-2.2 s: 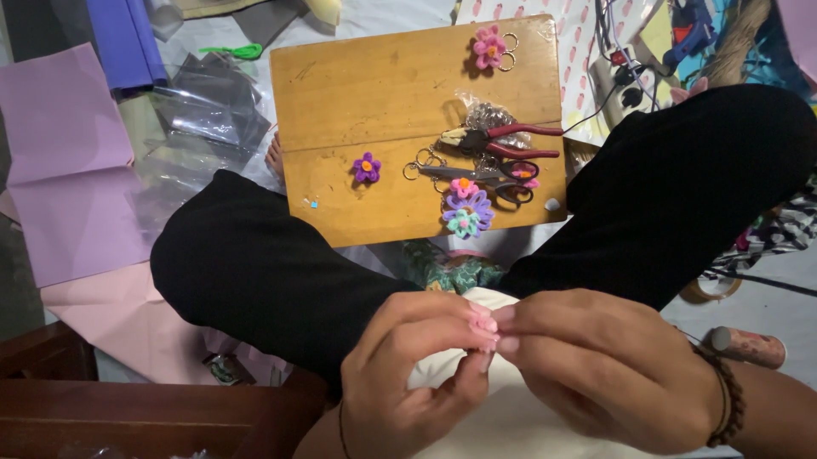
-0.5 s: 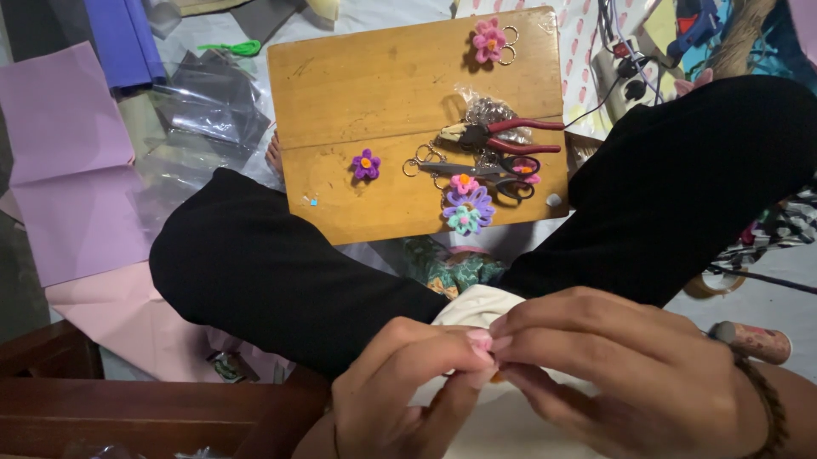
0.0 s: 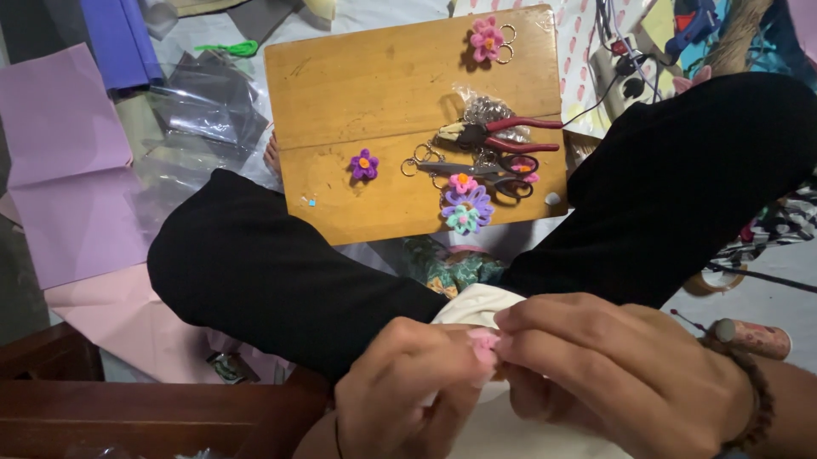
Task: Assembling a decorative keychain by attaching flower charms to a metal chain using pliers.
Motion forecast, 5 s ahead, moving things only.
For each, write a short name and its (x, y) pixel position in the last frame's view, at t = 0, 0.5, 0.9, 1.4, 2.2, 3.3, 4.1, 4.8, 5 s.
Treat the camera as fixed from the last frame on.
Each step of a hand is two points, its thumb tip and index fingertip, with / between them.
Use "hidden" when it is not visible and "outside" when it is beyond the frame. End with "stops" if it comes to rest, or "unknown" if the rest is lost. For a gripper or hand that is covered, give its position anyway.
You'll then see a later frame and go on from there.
pink flower charm with orange center and key ring: (485, 347) (499, 339) (498, 332) (492, 330) (482, 335) (491, 348) (487, 346) (452, 345) (433, 334)
left hand: (490, 375)/(481, 370) (498, 364)/(507, 349) (503, 354)/(503, 334) (489, 350)/(485, 333) (481, 359)/(481, 339) (488, 372)/(488, 359) (488, 364)/(469, 370) (450, 391)/(439, 383) (423, 346)/(410, 362)
right hand: (516, 378)/(512, 344) (529, 373)/(521, 338) (527, 360)/(516, 326) (538, 365)/(506, 325) (512, 385)/(504, 326) (521, 358)/(504, 341) (531, 390)/(508, 361) (581, 151)/(581, 141) (526, 155)/(498, 133)

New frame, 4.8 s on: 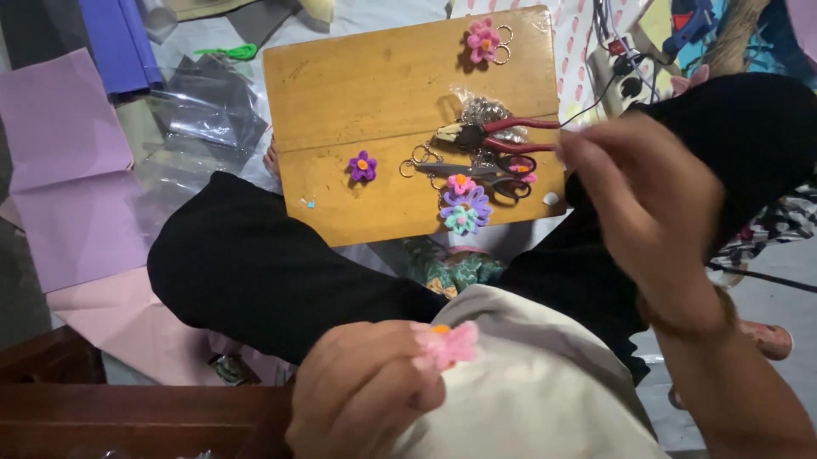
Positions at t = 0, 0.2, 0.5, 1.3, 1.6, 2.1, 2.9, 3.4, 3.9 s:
pink flower charm with orange center and key ring: (447, 344) (429, 334) (429, 324) (422, 310) (430, 311) (459, 357) (472, 377) (492, 401) (496, 399)
red-handled pliers: (484, 136) (485, 140) (488, 143) (524, 181) (561, 301) (574, 379) (582, 400) (599, 410) (607, 407)
left hand: (444, 390)/(434, 382) (419, 346)/(406, 362) (417, 337)/(404, 346) (394, 316)/(397, 323) (412, 319)/(408, 328) (451, 394)/(448, 397) (468, 411)/(464, 412) (480, 433)/(477, 413) (489, 423)/(486, 398)
right hand: (576, 152)/(575, 142) (524, 156)/(496, 135) (525, 150)/(507, 126) (540, 186)/(538, 156) (561, 292)/(543, 278) (583, 365)/(570, 337) (603, 428)/(575, 364) (610, 419)/(593, 364) (619, 413)/(600, 356)

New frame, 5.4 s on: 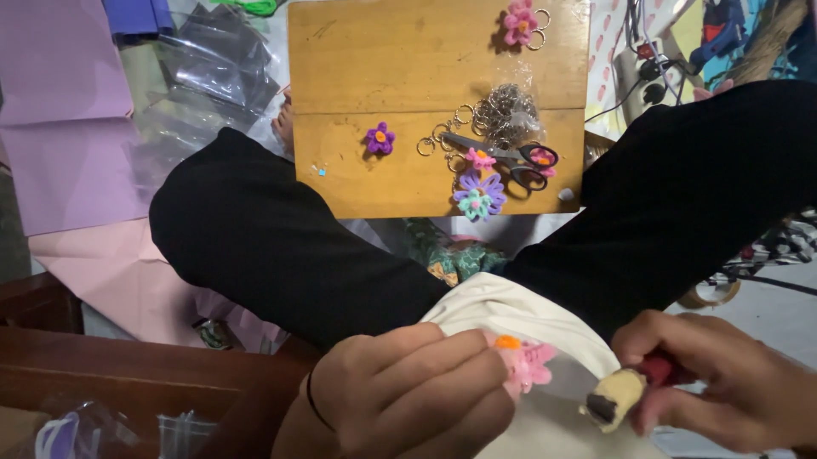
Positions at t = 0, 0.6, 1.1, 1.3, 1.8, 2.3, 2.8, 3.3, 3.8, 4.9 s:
pink flower charm with orange center and key ring: (521, 362) (500, 344) (493, 332) (501, 337) (516, 356) (522, 375) (523, 382) (528, 390) (529, 393) (527, 383)
red-handled pliers: (645, 379) (636, 405) (633, 392) (626, 390) (617, 374) (621, 424) (618, 421) (625, 429) (633, 424) (647, 415)
left hand: (511, 374)/(505, 386) (492, 377)/(483, 389) (487, 369)/(479, 387) (490, 362)/(487, 378) (523, 380)/(509, 392) (517, 396)/(509, 385) (512, 406)/(514, 401) (518, 419)/(523, 387) (519, 428)/(523, 394) (531, 411)/(526, 387)
right hand: (633, 422)/(627, 383) (608, 424)/(606, 406) (624, 415)/(619, 393) (628, 426)/(620, 381) (634, 402)/(626, 358) outside/(626, 422) outside/(620, 421) outside/(645, 420) (642, 448)/(645, 416) (659, 449)/(650, 400)

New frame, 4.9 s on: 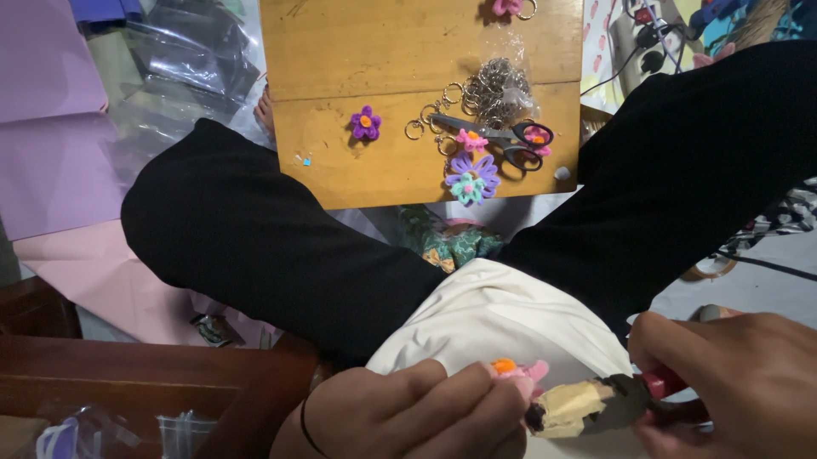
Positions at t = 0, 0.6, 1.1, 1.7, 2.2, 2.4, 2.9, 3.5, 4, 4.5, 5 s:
pink flower charm with orange center and key ring: (517, 377) (535, 383) (521, 387) (525, 390) (522, 393) (525, 391) (535, 369) (526, 294) (526, 291) (522, 275) (523, 273)
red-handled pliers: (642, 398) (675, 364) (620, 387) (618, 384) (592, 384) (590, 382) (617, 359) (598, 312) (604, 307) (598, 296) (590, 288)
left hand: (521, 406)/(516, 382) (514, 418)/(534, 387) (502, 372)/(501, 360) (506, 380)/(510, 368) (500, 373)/(511, 360) (511, 377)/(515, 363) (521, 365)/(517, 346) (522, 320)/(504, 314) (526, 319)/(515, 298) (529, 306)/(529, 289) (531, 298)/(531, 289)
right hand: (655, 431)/(646, 382) (662, 424)/(663, 379) (580, 378)/(548, 354) (578, 397)/(554, 370) (567, 384)/(554, 357) (563, 386)/(554, 351) (581, 375)/(550, 337) (567, 341)/(542, 290) (555, 332)/(541, 284) (563, 329)/(531, 269) (561, 313)/(530, 260)

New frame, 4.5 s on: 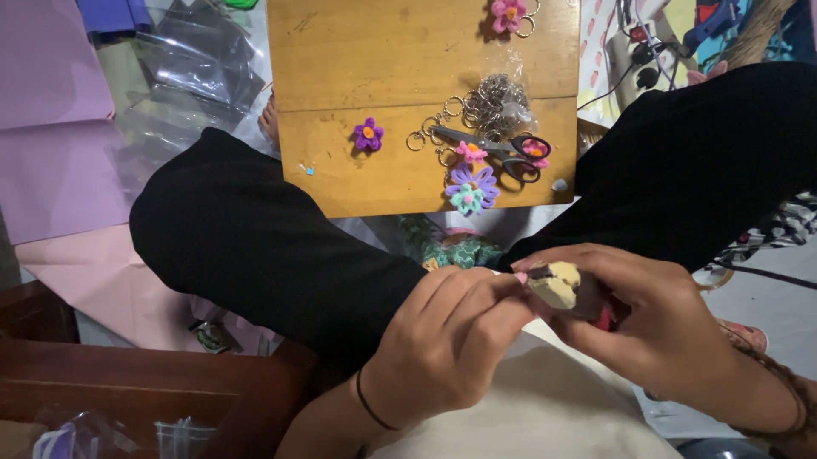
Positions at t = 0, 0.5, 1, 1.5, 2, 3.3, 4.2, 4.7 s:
pink flower charm with orange center and key ring: (522, 280) (523, 278) (526, 290) (530, 300) (528, 301) (519, 297) (507, 317) (519, 337)
red-handled pliers: (596, 302) (588, 294) (576, 284) (570, 277) (576, 279) (598, 269) (596, 365) (622, 361)
left hand: (529, 310)/(530, 294) (531, 303)/(531, 294) (525, 301)/(537, 276) (515, 293)/(510, 282) (522, 291)/(515, 270) (495, 283)/(500, 277) (487, 318)/(489, 295) (499, 327)/(499, 319)
right hand: (562, 334)/(530, 275) (560, 319)/(529, 267) (564, 312)/(544, 282) (551, 307)/(530, 292) (558, 311)/(517, 270) (615, 288)/(545, 264) (637, 404)/(579, 321) (624, 439)/(592, 355)

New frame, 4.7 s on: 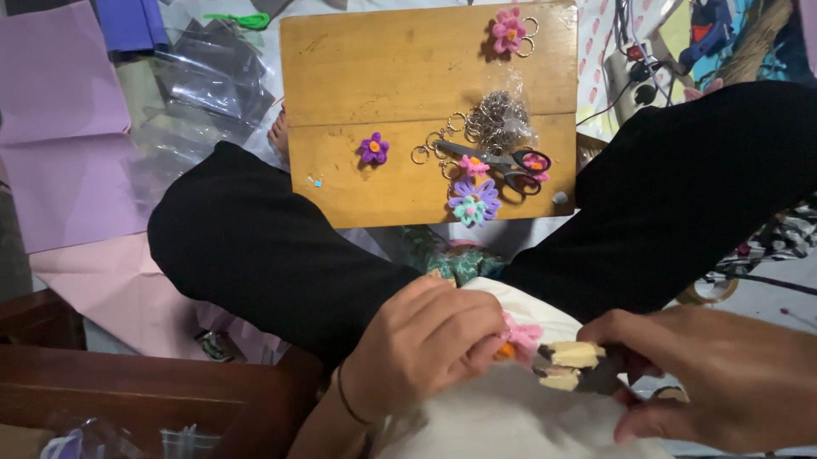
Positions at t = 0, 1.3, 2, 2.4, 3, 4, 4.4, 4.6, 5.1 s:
pink flower charm with orange center and key ring: (517, 339) (527, 365) (528, 385) (527, 388) (524, 389) (527, 402) (527, 404) (530, 412) (542, 401)
red-handled pliers: (620, 367) (624, 386) (620, 404) (616, 408) (616, 413) (615, 427) (616, 430) (615, 438) (675, 372)
left hand: (498, 330)/(497, 321) (529, 382)/(518, 372) (525, 418)/(514, 399) (525, 419)/(515, 402) (518, 423)/(517, 402) (521, 432)/(526, 407) (518, 434)/(524, 417) (519, 445)/(524, 426) (532, 396)/(525, 373)
right hand: (623, 444)/(590, 362) (652, 405)/(608, 364) (634, 423)/(625, 383) (603, 431)/(614, 381) (595, 436)/(614, 377) outside/(616, 385) outside/(614, 387) (601, 458)/(614, 390) (628, 410)/(652, 388)

